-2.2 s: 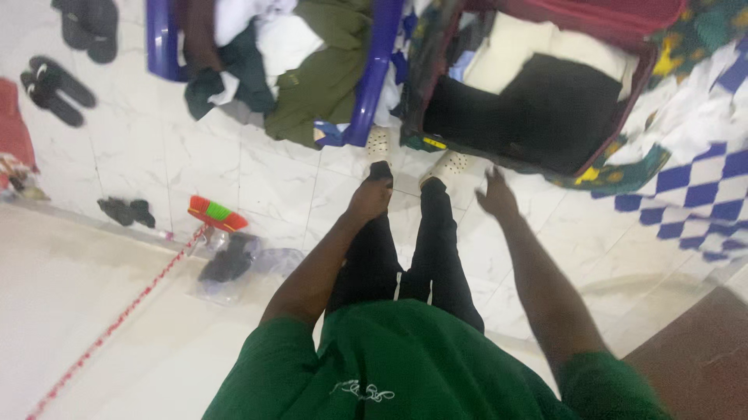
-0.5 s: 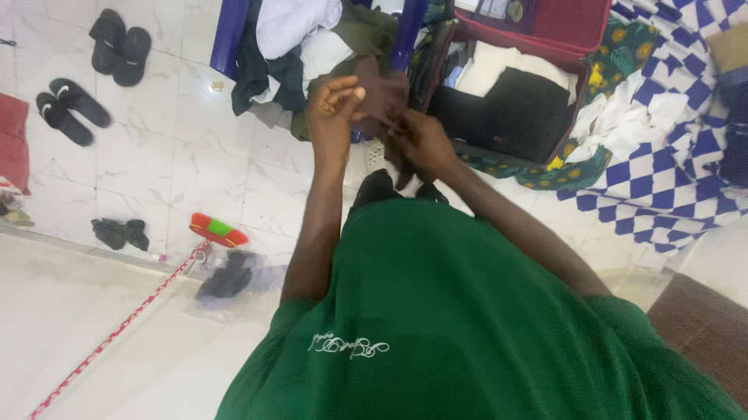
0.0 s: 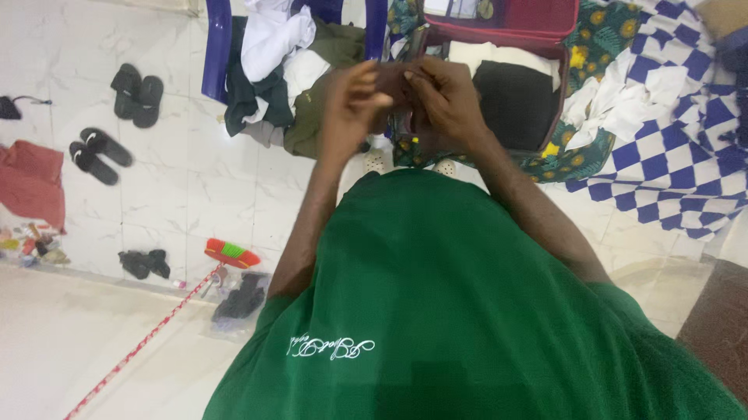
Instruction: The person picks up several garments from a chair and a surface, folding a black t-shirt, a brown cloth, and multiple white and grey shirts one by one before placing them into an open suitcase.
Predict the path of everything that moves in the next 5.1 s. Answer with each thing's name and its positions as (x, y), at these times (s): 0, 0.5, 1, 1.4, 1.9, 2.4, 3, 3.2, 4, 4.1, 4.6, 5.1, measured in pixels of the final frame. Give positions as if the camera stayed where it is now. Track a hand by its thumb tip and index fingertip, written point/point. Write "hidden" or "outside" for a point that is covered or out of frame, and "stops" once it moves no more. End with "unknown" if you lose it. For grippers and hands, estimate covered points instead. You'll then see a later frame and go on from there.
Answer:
brown t-shirt: (397, 91) (515, 94) (479, 69) (471, 111) (537, 66) (491, 99) (590, 104) (544, 123) (583, 120) (582, 117) (613, 72) (568, 107)
left hand: (382, 101)/(370, 70) (424, 108)/(429, 89) (434, 51)/(444, 47) (508, 99)/(521, 64) (441, 103)/(454, 87) (524, 100)/(534, 75) (510, 105)/(525, 52) (500, 123)/(541, 77) (483, 65)/(474, 55) (493, 42)/(481, 37) outside/(571, 5) (666, 89)/(682, 37)
right hand: (410, 75)/(406, 79) (639, 23)/(618, 37) (555, 112)/(580, 117) (490, 85)/(492, 70) (608, 58)/(621, 41) (518, 109)/(525, 79) (659, 59)/(630, 41) (592, 137)/(581, 100) outside outside outside (661, 92)/(639, 71)

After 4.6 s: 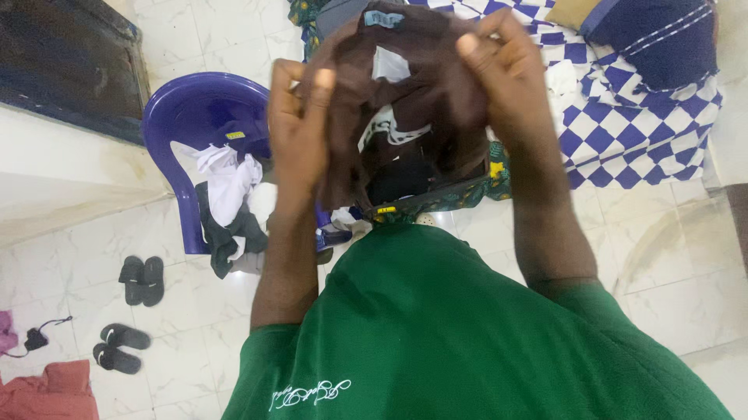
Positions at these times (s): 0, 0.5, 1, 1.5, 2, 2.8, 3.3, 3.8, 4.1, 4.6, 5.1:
brown t-shirt: (397, 105) (384, 138) (384, 155) (402, 134) (427, 117) (392, 143) (383, 225) (445, 157) (408, 212) (378, 178) (377, 167)
left hand: (324, 74)/(321, 89) (391, 104)/(376, 77) (380, 107)/(386, 87) (354, 120)/(354, 113) (420, 135)/(392, 100) (290, 110)/(299, 121) (419, 177)/(417, 152) (395, 225)/(409, 203) (387, 205)/(405, 192) (328, 162)/(350, 154) (314, 153)/(320, 174)
right hand: (468, 46)/(471, 46) (406, 105)/(388, 101) (376, 117)/(379, 61) (406, 79)/(412, 59) (425, 63)/(430, 47) (467, 128)/(476, 106) (422, 244)/(444, 199) (442, 57)/(458, 41) (434, 142)/(398, 152) (414, 165)/(400, 163) (422, 159)/(407, 160)

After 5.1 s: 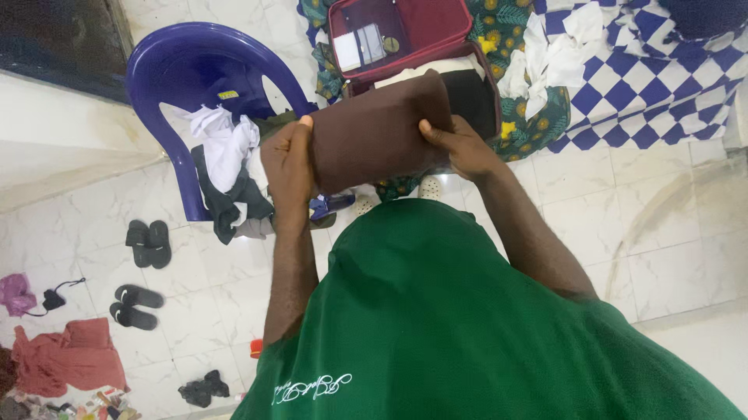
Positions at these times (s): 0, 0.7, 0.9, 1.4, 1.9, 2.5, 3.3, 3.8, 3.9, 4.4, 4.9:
brown t-shirt: (376, 132) (376, 198) (388, 214) (398, 174) (374, 144) (396, 125) (372, 143) (381, 116) (390, 102) (417, 96) (394, 135)
left hand: (305, 119)/(313, 142) (392, 155)/(385, 167) (410, 182)/(404, 182) (402, 179)/(392, 164) (346, 122)/(358, 102) (388, 133)/(360, 95) (330, 108)/(362, 99) (372, 121)/(346, 92) (388, 135)/(366, 102) (369, 141)/(370, 113) (358, 145)/(353, 127)
right hand: (426, 123)/(409, 122) (424, 189)/(410, 181) (443, 220)/(428, 206) (424, 149)/(431, 138) (408, 122)/(382, 132) (398, 116)/(386, 105) (392, 115)/(368, 113) (394, 102)/(387, 86) (405, 91)/(395, 78) (451, 63)/(456, 37) (440, 121)/(443, 102)

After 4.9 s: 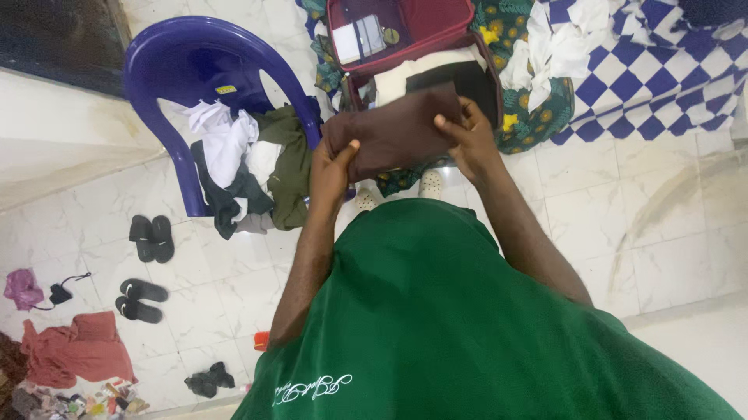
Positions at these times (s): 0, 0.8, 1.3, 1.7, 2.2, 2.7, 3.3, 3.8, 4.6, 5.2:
brown t-shirt: (393, 132) (417, 179) (432, 144) (430, 118) (432, 114) (450, 127) stops
white garment: (223, 139) (223, 139) (223, 139) (223, 139) (223, 139) (223, 139) (223, 139) (223, 139) (223, 139) (240, 144)
left hand: (357, 141)/(352, 122) (396, 185)/(393, 175) (410, 154)/(407, 153) (409, 143)/(399, 123) (410, 150)/(422, 132) (410, 164)/(413, 147) (342, 225)/(336, 222) (308, 231)/(306, 231) (251, 162)/(248, 164) (266, 176)/(274, 172)
right hand: (440, 117)/(444, 97) (438, 172)/(442, 163) (452, 139)/(462, 130) (449, 144)/(457, 120) (450, 146)/(436, 122) (447, 155)/(439, 140) (428, 222)/(426, 213) (385, 184)/(383, 178) (413, 206)/(413, 197) (308, 186)/(320, 160)

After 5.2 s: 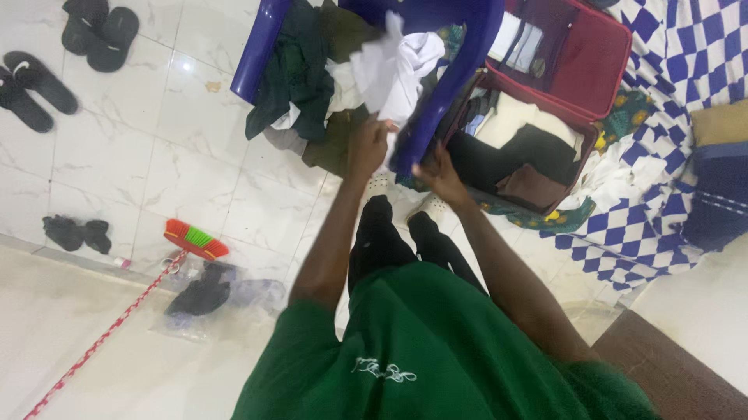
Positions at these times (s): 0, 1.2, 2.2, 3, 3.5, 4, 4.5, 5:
white garment: (394, 75) (622, 243) (576, 261) (602, 244) (659, 324) (670, 329) (617, 254) (602, 244)
left hand: (385, 126)/(393, 127) (566, 236)/(578, 224) (593, 242)/(562, 256) (460, 217)/(474, 231) (648, 312)/(707, 237) (680, 293)/(680, 275) (628, 216)/(630, 164) (529, 250)/(557, 209)
right hand: (419, 171)/(438, 148) (676, 247)/(642, 208) (564, 199)/(538, 184) (704, 264)/outside (711, 332)/(736, 322) outside (674, 291)/(694, 235) (597, 278)/(669, 247)

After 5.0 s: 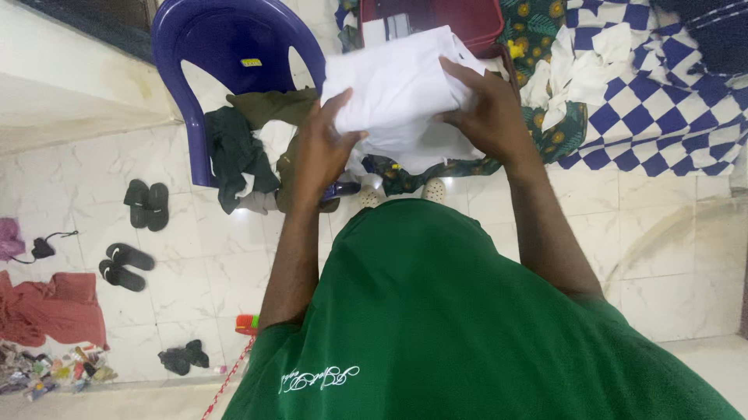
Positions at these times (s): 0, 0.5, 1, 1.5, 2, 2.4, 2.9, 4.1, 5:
white garment: (400, 93) (402, 121) (394, 120) (418, 122) (401, 123) (397, 128) (400, 135) (391, 144) (392, 123)
left hand: (362, 136)/(346, 92) (352, 110)/(346, 103) (326, 91)/(327, 79) (372, 148)/(365, 115) (359, 136)/(354, 118) (342, 120)/(339, 100) (374, 170)/(337, 92) (360, 91)/(350, 72) (382, 121)/(385, 111)
right hand: (433, 124)/(445, 60) (446, 113)/(464, 92) (433, 118)/(438, 83) (447, 106)/(477, 66) (448, 127)/(453, 91) (449, 123)/(453, 75) (454, 99)/(446, 88) (394, 132)/(388, 112) (402, 105)/(418, 79)

